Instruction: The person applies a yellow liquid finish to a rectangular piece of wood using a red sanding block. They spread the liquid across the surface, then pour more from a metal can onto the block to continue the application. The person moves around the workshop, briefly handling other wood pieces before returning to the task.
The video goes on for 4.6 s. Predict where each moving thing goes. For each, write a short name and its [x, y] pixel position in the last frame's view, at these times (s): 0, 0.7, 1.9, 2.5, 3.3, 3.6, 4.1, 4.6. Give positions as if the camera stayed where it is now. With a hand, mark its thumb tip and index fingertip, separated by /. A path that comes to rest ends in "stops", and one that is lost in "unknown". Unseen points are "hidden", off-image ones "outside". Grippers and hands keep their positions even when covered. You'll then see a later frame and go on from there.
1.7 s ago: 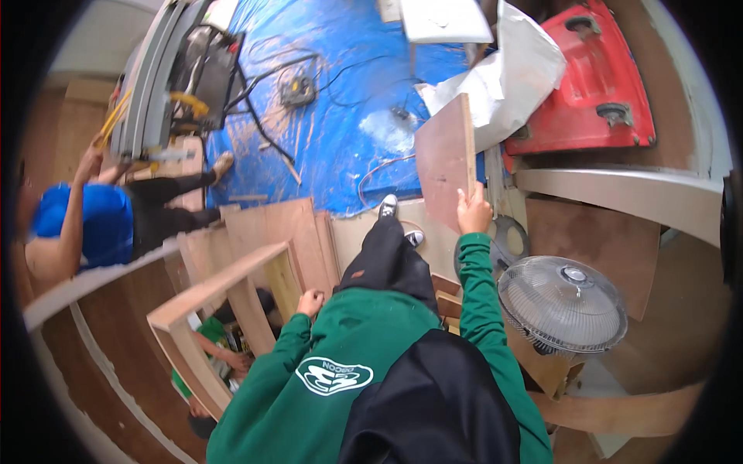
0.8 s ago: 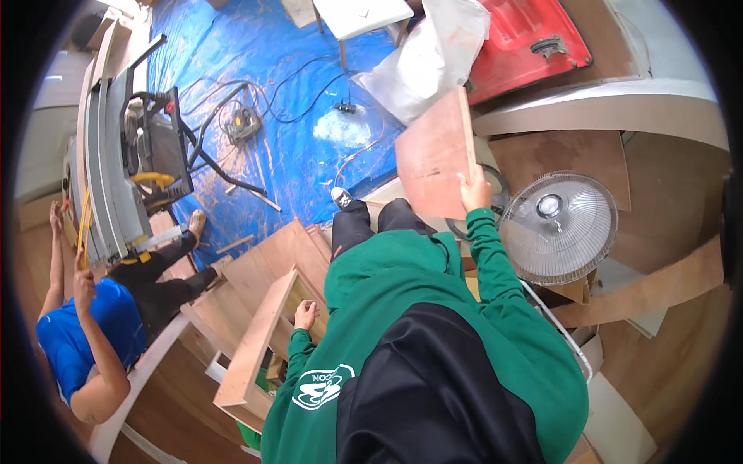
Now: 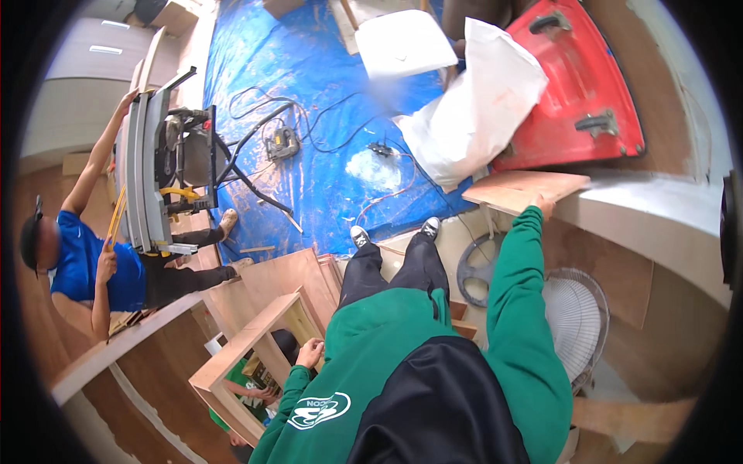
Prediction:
rectangular plywood board: [525, 190] [536, 184] [517, 178] [539, 172] [565, 176] [556, 179] [563, 169] [554, 178]
wide dark metal scraper blade: hidden hidden [399, 32] [426, 69] [465, 133] [401, 148] [400, 166] [422, 196]
left hand: [321, 343]/[321, 342] [332, 294]/[332, 289] [377, 39]/[407, 44] [544, 24]/[549, 21] [440, 135]/[450, 127] [380, 159]/[388, 150] [383, 172]/[386, 169] [404, 197]/[399, 199]
right hand: [540, 196]/[546, 203] [550, 198]/[560, 205] [543, 199]/[563, 201] [551, 187]/[568, 191] [558, 175]/[575, 183] [580, 177]/[594, 181] [565, 183]/[582, 183] [559, 194]/[572, 189]

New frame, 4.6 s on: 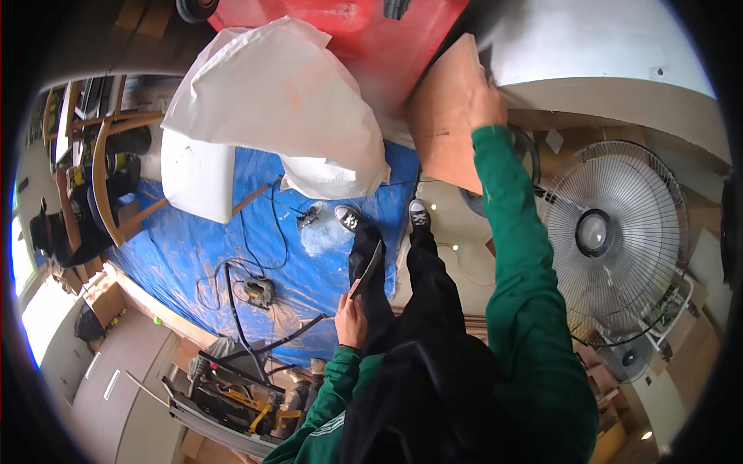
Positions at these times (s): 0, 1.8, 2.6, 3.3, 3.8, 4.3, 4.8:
rectangular plywood board: [448, 116] [442, 112] [458, 117] [480, 123] [468, 124] stops
wide dark metal scraper blade: [367, 269] [378, 328] [381, 309] [353, 293] [408, 284] [484, 339] [491, 344]
left hand: [355, 297]/[356, 297] [396, 323]/[394, 320] [387, 338]/[378, 330] [346, 315]/[346, 322] [363, 269]/[361, 265] [440, 315]/[427, 308] [368, 294]/[365, 286]
right hand: [473, 90]/[480, 65] [461, 81]/[452, 75] [496, 120]/[483, 111] [506, 121]/[525, 127] [395, 276]/[384, 272] [442, 314]/[451, 312] [475, 344]/[479, 345]

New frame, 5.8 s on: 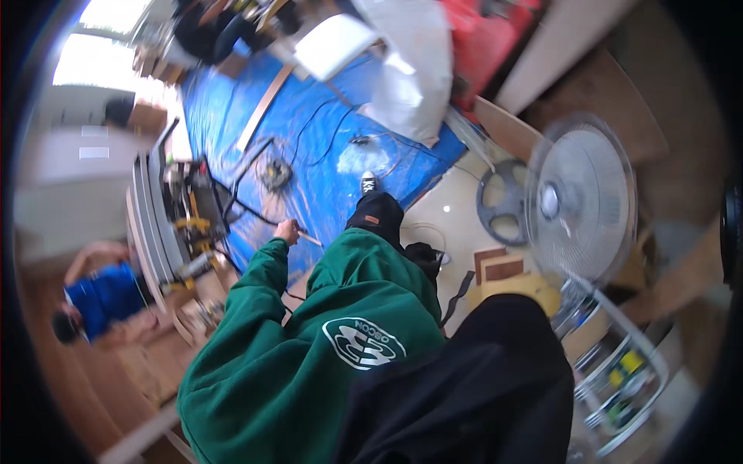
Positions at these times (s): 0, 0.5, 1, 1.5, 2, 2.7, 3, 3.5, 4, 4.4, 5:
left hand: [294, 229]/[297, 230] [277, 196]/[276, 197] [300, 175]/[307, 180] [268, 187]/[278, 190] [214, 192]/[215, 190] [363, 229]/[364, 232] [338, 160]/[344, 145] [330, 154]/[339, 143] [330, 154]/[341, 143] [325, 154]/[339, 146] [370, 190]/[399, 196]
right hand: [428, 314]/[427, 315] [424, 192]/[431, 196] [309, 167]/[310, 169] [268, 178]/[270, 181] [227, 130]/[232, 135] [260, 134]/[259, 133] [242, 145]/[242, 152] [259, 162]/[259, 170] [269, 145]/[270, 151] [267, 151]/[270, 157] [269, 155]/[272, 159]

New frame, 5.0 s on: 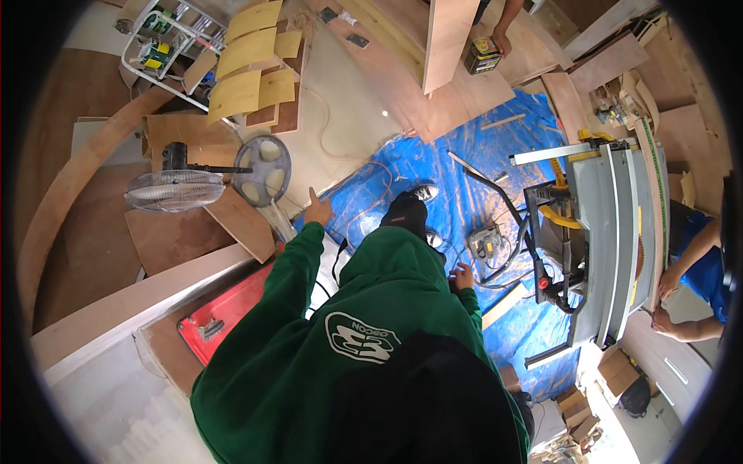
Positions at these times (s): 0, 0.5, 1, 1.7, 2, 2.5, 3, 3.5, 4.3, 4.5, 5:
left hand: [328, 200]/[308, 190] [338, 213]/[323, 199] [343, 222]/[339, 222] [342, 209]/[331, 212] [346, 206]/[335, 211] [346, 216]/[336, 217] [344, 215]/[335, 218] [352, 185]/[346, 182] [471, 288]/[469, 285] [495, 377]/[491, 373] [551, 411]/[547, 410]
right hand: [455, 268]/[457, 262] [445, 274]/[448, 273] [448, 271]/[452, 268] [452, 269]/[451, 267] [448, 271]/[448, 269] [451, 272]/[451, 270] [451, 270]/[451, 269] [451, 281]/[445, 285] [449, 358]/[452, 357] [493, 383]/[495, 378] [547, 413]/[548, 410]

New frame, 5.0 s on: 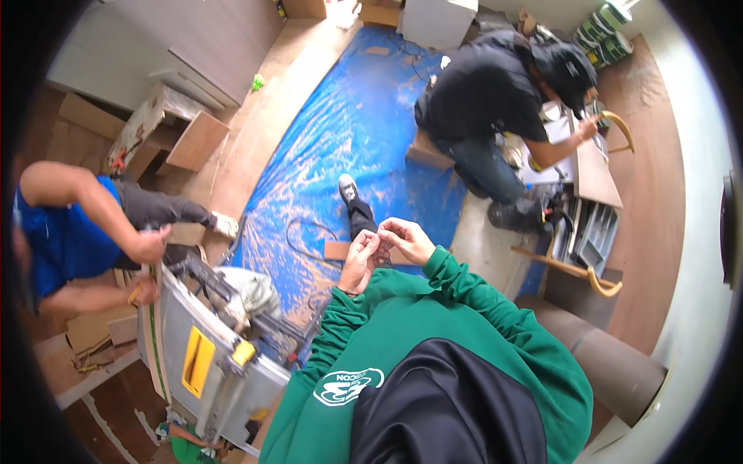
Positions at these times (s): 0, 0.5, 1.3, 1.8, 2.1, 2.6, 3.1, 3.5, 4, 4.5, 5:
red plastic spreader: hidden hidden hidden [474, 59] [474, 59] [474, 59] [472, 58] [484, 47] [485, 41] [492, 30] [490, 29]
white rag: [342, 12] [342, 12] [342, 12] [299, 3] outside outside outside [335, 8] [382, 83] [427, 88] [408, 95]
left hand: [374, 235]/[378, 240] [320, 53]/[326, 57] outside outside outside outside outside outside [447, 23]/[448, 23] [476, 39]/[471, 37] [472, 39]/[470, 41]
right hand: [383, 232]/[379, 233] [324, 49]/[324, 51] [417, 8]/[417, 10] [440, 29]/[444, 30] [467, 49]/[472, 50] [463, 77]/[468, 80] [464, 73]/[465, 77] [472, 63]/[472, 66] [472, 57]/[472, 61] [475, 46]/[474, 49] [473, 44]/[473, 48]

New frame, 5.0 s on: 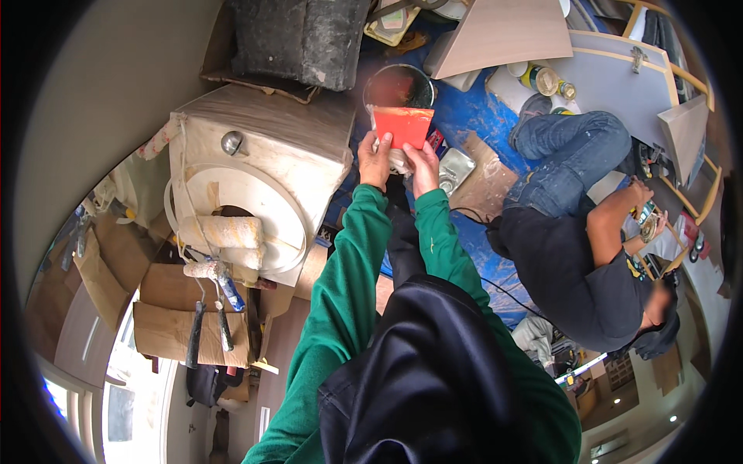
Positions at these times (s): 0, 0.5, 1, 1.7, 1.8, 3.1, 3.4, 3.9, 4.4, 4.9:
red plastic spreader: [402, 126] [381, 134] [392, 137] [389, 149] [388, 149] [401, 153] [392, 183] [400, 168] [381, 173] [376, 164]
white rag: [397, 158] [418, 144] [410, 141] [428, 145] [426, 143] [436, 136] [408, 150] [450, 143] [443, 135] [420, 147]
left hand: [387, 134]/[388, 134] [369, 141]/[370, 139] [396, 152]/[388, 139] [381, 152]/[363, 132] [379, 153]/[361, 132] [393, 155]/[384, 129] [394, 160]/[397, 130] [386, 166]/[385, 136] [370, 164]/[365, 133] [382, 155]/[369, 131]
right hand: [410, 144]/[409, 133] [419, 140]/[414, 133] [408, 146]/[411, 144] [434, 135]/[414, 128] [435, 137]/[414, 129] [442, 120]/[425, 117] [399, 143]/[403, 122] [447, 122]/[446, 116] [455, 105]/[431, 112] [422, 125]/[420, 116]

